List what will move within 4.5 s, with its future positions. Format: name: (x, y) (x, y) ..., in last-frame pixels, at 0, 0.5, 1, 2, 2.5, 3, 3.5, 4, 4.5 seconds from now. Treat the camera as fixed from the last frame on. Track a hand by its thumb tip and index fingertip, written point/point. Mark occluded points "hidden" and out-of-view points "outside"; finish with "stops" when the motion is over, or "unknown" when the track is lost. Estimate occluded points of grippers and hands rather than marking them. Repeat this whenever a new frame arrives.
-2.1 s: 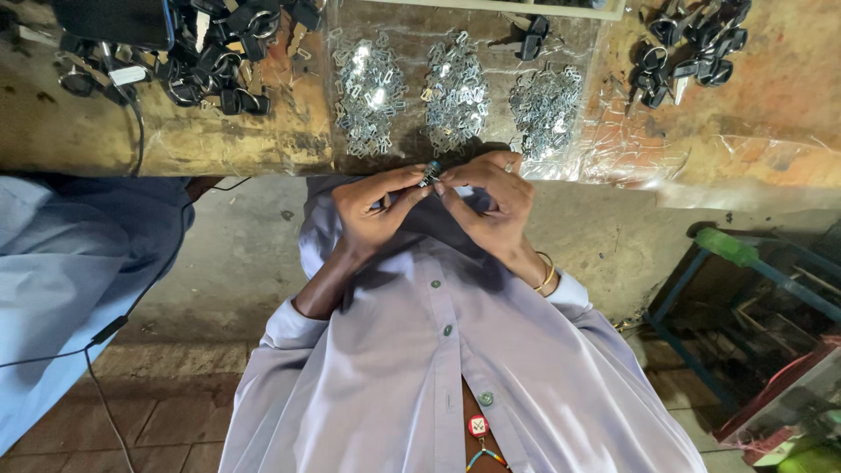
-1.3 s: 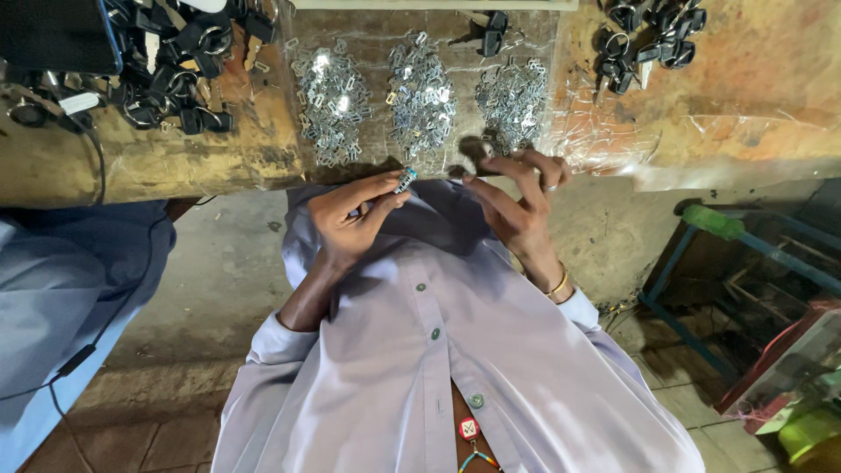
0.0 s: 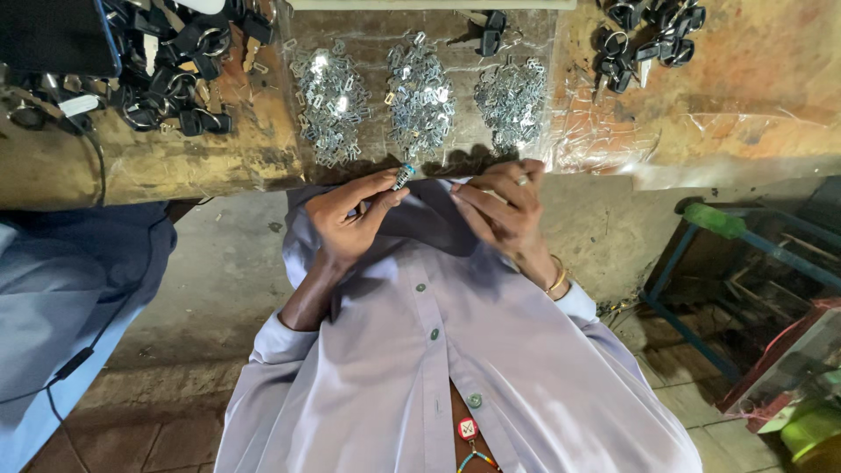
bunch of black-headed keys: (489, 32) (489, 32) (489, 32) (473, 159) hidden hidden hidden hidden hidden
bunch of black-headed keys: hidden hidden hidden hidden hidden hidden (626, 50) (664, 56) (497, 37)
left hand: (398, 189)/(388, 174) (399, 189)/(387, 174) (408, 210)/(415, 196) (396, 170)/(394, 163) (413, 202)/(394, 175) (391, 138)/(380, 117) outside outside outside
right hand: (449, 197)/(454, 187) (417, 186)/(416, 171) (421, 211)/(430, 186) (436, 176)/(435, 152) unknown

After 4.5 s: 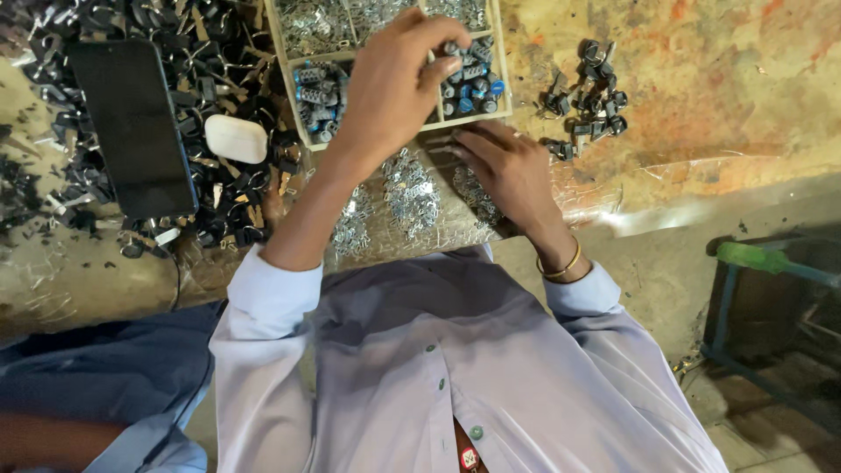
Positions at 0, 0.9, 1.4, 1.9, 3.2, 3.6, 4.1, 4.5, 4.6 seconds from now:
blue-capped metal lock cylinder: (452, 51) (382, 87) (384, 91) (379, 96) (376, 98) (384, 95) (381, 106) (384, 92) (383, 91)
left hand: (452, 61)/(463, 48) (380, 103)/(373, 82) (384, 106)/(372, 82) (383, 108)/(370, 88) (382, 108)/(369, 90) (381, 110)/(369, 91) (381, 113)/(369, 95) (379, 108)/(370, 89) (379, 108)/(368, 87)
right hand: (459, 154)/(461, 138) (420, 88)/(419, 80) (401, 81)/(398, 74) (394, 91)/(386, 80) (396, 96)/(385, 82) (412, 63)/(405, 51) (392, 105)/(385, 100) (412, 82)/(404, 71) (412, 89)/(411, 78)

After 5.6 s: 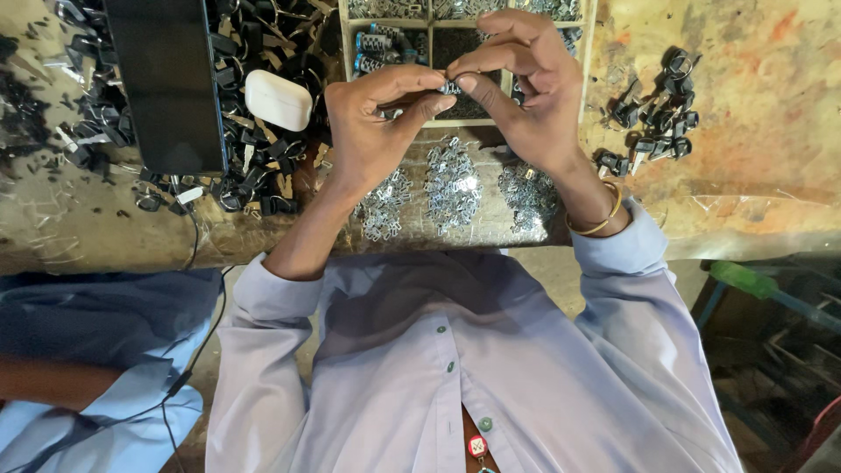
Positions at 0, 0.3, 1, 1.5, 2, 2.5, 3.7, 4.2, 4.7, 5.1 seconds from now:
blue-capped metal lock cylinder: (449, 87) (450, 86) (455, 81) (455, 81) (457, 84) (456, 89) (454, 83) (419, 208) (421, 254) (427, 246)
left hand: (445, 99)/(439, 75) (444, 98)/(438, 77) (444, 96)/(438, 79) (443, 95)/(437, 79) (444, 98)/(440, 83) (446, 103)/(440, 86) (445, 98)/(435, 81) (410, 216)/(400, 207) (416, 262)/(408, 249) (421, 257)/(413, 245)
right hand: (462, 80)/(485, 24) (467, 80)/(487, 28) (481, 68)/(473, 53) (482, 62)/(492, 51) (481, 63)/(485, 52) (473, 82)/(468, 71) (516, 148)/(520, 142) (505, 240)/(527, 234) (487, 255)/(502, 234) (471, 255)/(474, 248)

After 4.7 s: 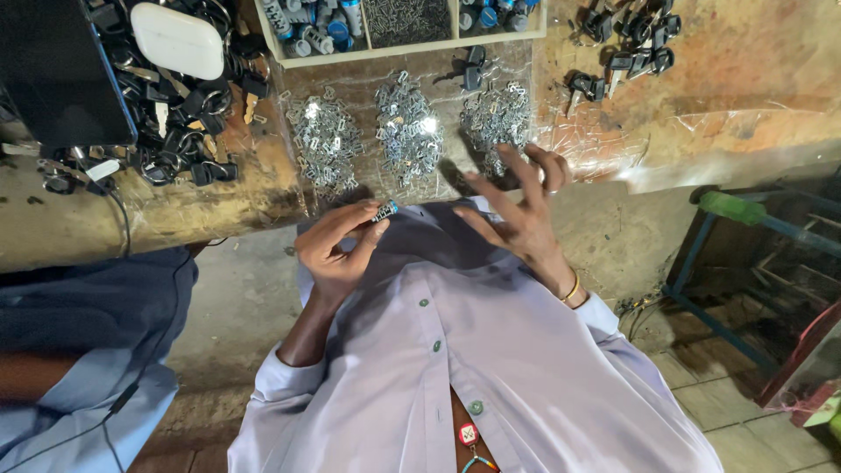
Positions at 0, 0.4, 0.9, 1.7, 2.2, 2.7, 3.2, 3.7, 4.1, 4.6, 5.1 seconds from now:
blue-capped metal lock cylinder: (385, 212) (393, 203) (396, 202) (365, 214) (396, 201) (398, 206) (371, 206) (383, 202) (384, 203) (344, 212) (358, 209)
left hand: (381, 221)/(370, 208) (387, 215)/(376, 203) (389, 216)/(380, 203) (361, 225)/(351, 214) (392, 214)/(383, 200) (391, 221)/(383, 208) (368, 219)/(357, 208) (377, 215)/(368, 200) (377, 218)/(371, 202) (345, 223)/(331, 214) (360, 221)/(345, 211)
right hand: (460, 206)/(472, 181) (441, 207)/(442, 199) (411, 210)/(410, 186) (405, 213)/(403, 189) (423, 205)/(414, 194) (405, 215)/(406, 202) (405, 213)/(398, 207) (394, 214)/(395, 196) (394, 214)/(401, 196) (378, 220)/(369, 209) (386, 215)/(395, 203)

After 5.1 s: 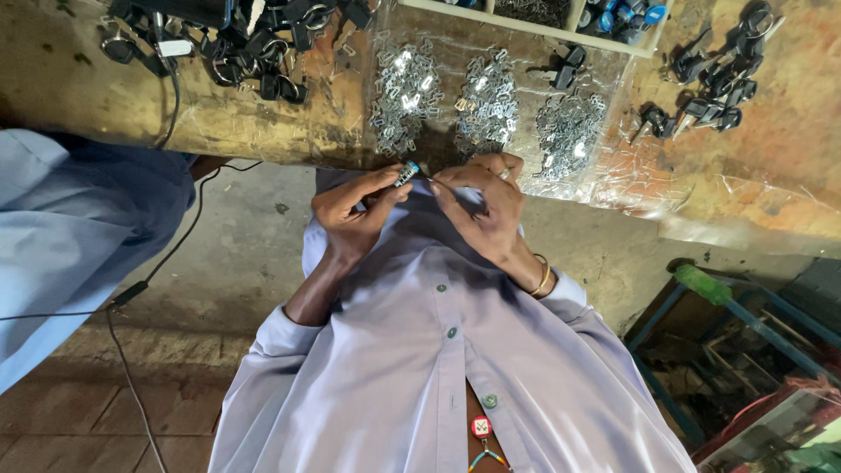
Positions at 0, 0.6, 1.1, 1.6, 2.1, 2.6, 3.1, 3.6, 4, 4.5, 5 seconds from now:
blue-capped metal lock cylinder: (406, 173) (389, 176) (421, 177) (435, 174) (432, 184) (426, 174) (434, 174) (448, 186) (453, 174) hidden hidden
bunch of black-headed keys: (566, 67) (566, 67) (566, 67) (566, 67) (566, 67) (566, 67) (566, 67) (568, 71) (533, 162) hidden hidden
left hand: (403, 186)/(393, 172) (385, 189)/(376, 175) (411, 189)/(407, 174) (415, 189)/(421, 176) (423, 197)/(419, 182) (419, 188)/(413, 172) (423, 191)/(425, 179) (446, 191)/(448, 173) (446, 173)/(450, 159) (461, 214)/(449, 184) (485, 170)/(485, 150)
right hand: (435, 187)/(451, 177) (410, 193)/(418, 174) (454, 182)/(459, 176) (440, 193)/(452, 179) (452, 197)/(463, 179) (450, 195)/(455, 186) (440, 192)/(454, 171) (550, 94)/(570, 71) (504, 170)/(515, 149) (532, 200)/(509, 183) outside

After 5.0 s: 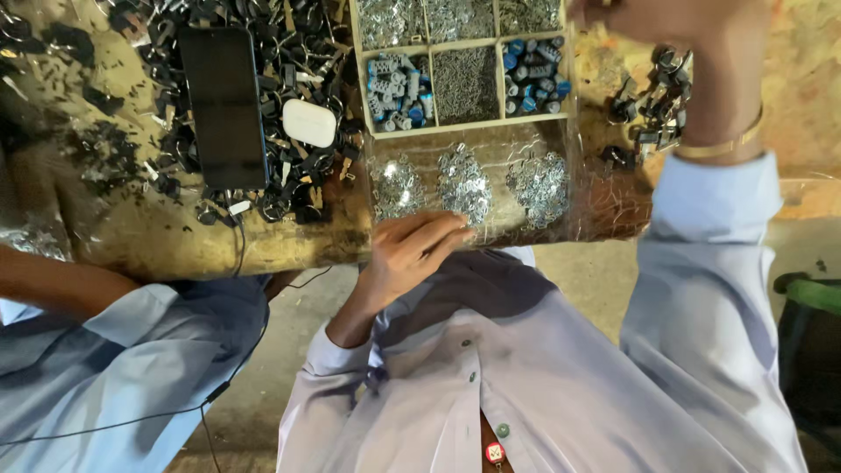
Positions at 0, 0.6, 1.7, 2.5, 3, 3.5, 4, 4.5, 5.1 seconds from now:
blue-capped metal lock cylinder: hidden hidden (466, 92) (448, 80) (446, 87) (445, 92) (451, 88) (443, 98) (442, 100)
bunch of black-headed keys: (618, 156) (631, 144) (523, 141) (504, 134) (504, 134) (504, 134) (504, 134) (504, 134) hidden
left hand: (466, 234)/(460, 219) (517, 105)/(510, 78) (457, 98)/(462, 73) (443, 96)/(437, 69) (446, 104)/(436, 79) (445, 104)/(437, 85) stops
right hand: (590, 45)/(591, 30) (625, 159)/(638, 139) (514, 145)/(520, 133) (475, 73)/(484, 64) (463, 80)/(456, 72) (457, 85)/(447, 74) (481, 64)/(493, 59) (455, 103)/(455, 91) (452, 102)/(444, 93)

